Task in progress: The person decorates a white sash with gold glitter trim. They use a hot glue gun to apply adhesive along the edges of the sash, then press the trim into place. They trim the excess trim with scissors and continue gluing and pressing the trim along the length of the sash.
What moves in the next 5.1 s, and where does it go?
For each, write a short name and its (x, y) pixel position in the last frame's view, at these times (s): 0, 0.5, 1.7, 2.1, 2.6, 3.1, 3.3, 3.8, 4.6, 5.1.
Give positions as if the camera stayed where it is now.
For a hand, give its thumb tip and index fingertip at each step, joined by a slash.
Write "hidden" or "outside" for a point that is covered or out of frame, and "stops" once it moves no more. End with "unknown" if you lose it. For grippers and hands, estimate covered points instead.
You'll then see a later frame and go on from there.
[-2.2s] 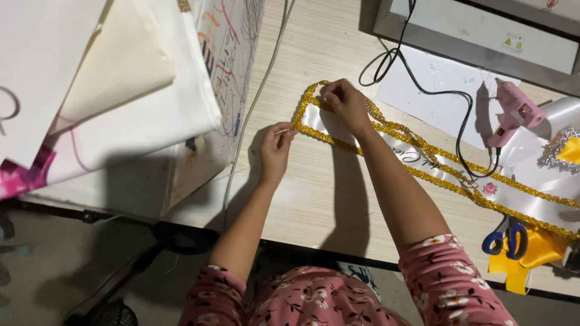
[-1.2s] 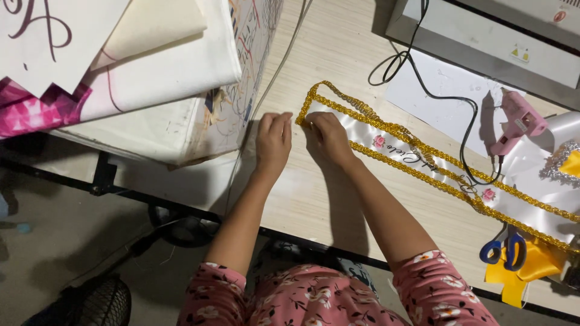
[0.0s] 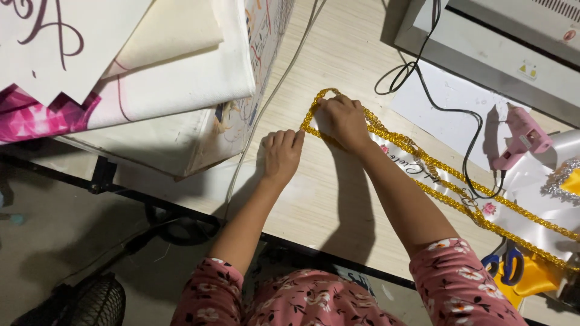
white sash with gold edging: (435, 177) (436, 175) (416, 173) (400, 177) (403, 182) (403, 182) (403, 182) (403, 182) (405, 180) (410, 178)
blue-handled scissors: (504, 257) (504, 257) (504, 257) (494, 258) (516, 269) (521, 271) (515, 273) (471, 237) (359, 147) (375, 136)
gold glitter trim strand: (406, 142) (407, 140) (381, 147) (381, 147) (381, 147) (381, 147) (381, 147) (381, 147) (353, 130) (344, 110)
left hand: (298, 141)/(302, 131) (283, 126)/(283, 119) (298, 110)/(298, 101) (287, 100)/(285, 97) (387, 172)/(399, 159) (471, 253)/(471, 244) (479, 258)/(477, 254) (397, 172)/(406, 163) (296, 96)/(294, 91) (312, 108)/(319, 91)
right hand: (325, 120)/(324, 106) (332, 93)/(335, 93) (455, 202)/(458, 204) (477, 252)/(483, 254) (480, 264)/(492, 262) (471, 268)/(490, 260) (459, 267)/(474, 264) (511, 301)/(508, 275) (363, 171)/(358, 156) (390, 173)/(379, 157)

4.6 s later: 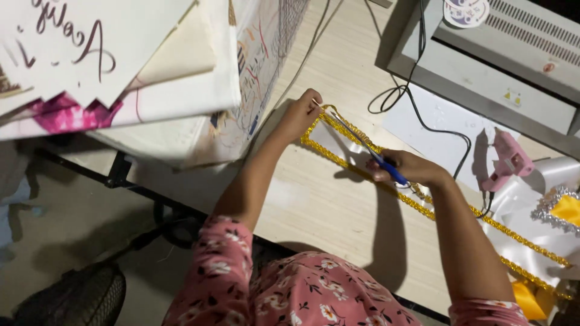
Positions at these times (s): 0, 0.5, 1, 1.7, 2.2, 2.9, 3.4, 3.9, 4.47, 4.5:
white sash with gold edging: (419, 193) (422, 188) (420, 185) (421, 185) (421, 183) (420, 182) (421, 183) (419, 183) (407, 183) (403, 181)
blue-handled scissors: (373, 154) (388, 149) (381, 143) (376, 138) (378, 138) (378, 133) (374, 131) (370, 132) (401, 139) (402, 147)
gold glitter trim strand: (370, 143) (361, 123) (367, 119) (370, 121) (369, 119) (367, 118) (367, 120) (366, 122) (386, 161) (386, 161)
left hand: (318, 109)/(317, 104) (332, 119)/(340, 105) (339, 117)/(348, 101) (342, 116)/(351, 103) (345, 117)/(356, 99) (347, 115)/(356, 107) (346, 115)/(354, 108) (343, 116)/(351, 110) (315, 110)/(323, 93) (311, 109)/(318, 88)
right hand: (377, 180)/(374, 166) (402, 183)/(393, 168) (394, 181)/(383, 161) (390, 178)/(375, 156) (390, 179)/(375, 154) (394, 176)/(367, 149) (397, 170)/(365, 150) (387, 172)/(363, 148) (389, 175)/(397, 155) (392, 182)/(400, 162)

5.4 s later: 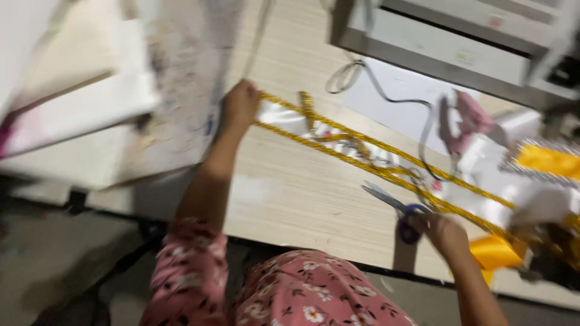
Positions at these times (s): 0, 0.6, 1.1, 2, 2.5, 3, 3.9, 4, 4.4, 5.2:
white sash with gold edging: (381, 158) (377, 162) (382, 165) (389, 166) (389, 166) (389, 166) (389, 158) stops
blue-handled scissors: (402, 209) (410, 196) stops
pink hot glue gun: (469, 120) (469, 110) (493, 122) (479, 125) (521, 127) (445, 112) (309, 85) (303, 88) (295, 91) (287, 87)
left hand: (259, 94)/(253, 90) (252, 111)/(251, 100) (256, 115)/(259, 105) (323, 121)/(326, 117) (403, 149)/(396, 136) (349, 101)/(352, 94) (256, 106)/(263, 96) (257, 105)/(262, 96) stops
right hand: (420, 217)/(426, 210) (458, 118)/(471, 111) (489, 124)/(482, 124) (463, 137)/(465, 128) (500, 138)/(504, 133) unknown

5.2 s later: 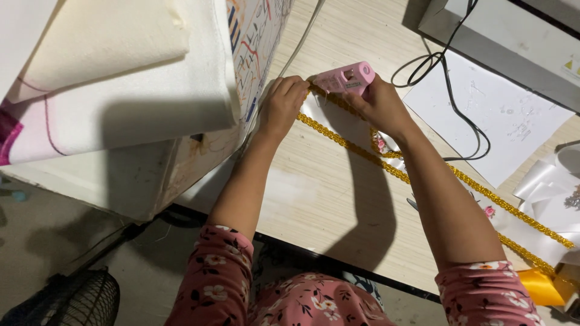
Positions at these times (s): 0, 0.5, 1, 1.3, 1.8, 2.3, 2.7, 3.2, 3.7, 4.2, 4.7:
white sash with gold edging: (448, 185) (447, 184) (439, 177) (440, 179) (438, 179) (434, 174) (432, 172) (431, 169) (432, 170) (393, 151) (430, 183)
pink hot glue gun: (346, 80) (344, 79) (480, 78) (572, 141) (546, 157) stops
left hand: (305, 92)/(306, 83) (306, 91)/(306, 86) (307, 93)/(312, 84) (305, 93)/(312, 83) (297, 86)/(302, 75) (292, 103)/(292, 90) (294, 103)/(295, 91) (288, 100)/(288, 93) (285, 101)/(284, 89) (290, 101)/(288, 92) (283, 94)/(280, 84)
right hand: (348, 96)/(354, 87) (344, 96)/(351, 86) (464, 92)/(463, 82) (552, 153)/(562, 149) (549, 186)/(566, 183) (322, 117)/(321, 83) (324, 97)/(320, 74) (318, 72)/(318, 71) (313, 74)/(318, 77) (382, 46)/(376, 51) outside

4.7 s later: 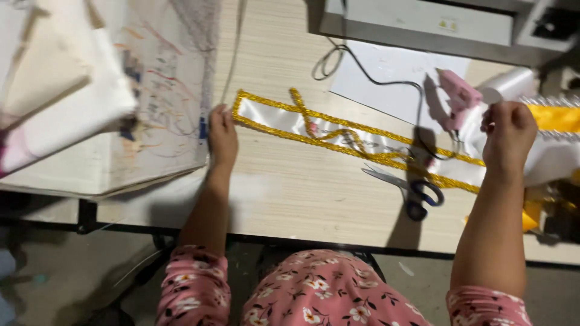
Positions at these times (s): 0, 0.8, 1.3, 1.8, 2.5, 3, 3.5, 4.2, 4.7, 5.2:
white sash with gold edging: (372, 147) (345, 138) (407, 165) (388, 187) (376, 150) (430, 106) (363, 108) (357, 149) (363, 149) (359, 153)
left hand: (228, 113)/(224, 105) (194, 86)/(196, 83) (300, 95)/(296, 64) (360, 203)/(351, 171) (219, 70)/(234, 80) (414, 131)/(414, 120) (286, 114)/(287, 110) (288, 119)/(284, 114) (309, 163)/(311, 145) (320, 152)/(322, 133)
right hand: (498, 103)/(493, 114) (503, 184)/(496, 185) (456, 137)/(457, 128) (383, 136)/(380, 125) (381, 18)/(382, 3) unknown

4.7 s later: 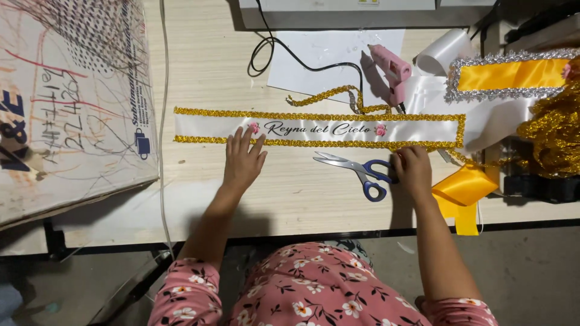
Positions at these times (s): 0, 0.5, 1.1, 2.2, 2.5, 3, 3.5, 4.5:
left hand: (266, 153)/(263, 135) (275, 140)/(271, 120) (272, 139)/(268, 119) (328, 128)/(328, 122) (277, 115)/(278, 103) (249, 144)/(252, 141) (311, 127)/(311, 120) (302, 127)/(314, 121)
right hand: (397, 154)/(401, 151) (369, 134)/(366, 117) (359, 147)/(360, 127) (340, 135)/(341, 130) (340, 135)/(343, 132) (340, 111)/(343, 116) (322, 125)/(324, 119) (324, 130)/(320, 122)

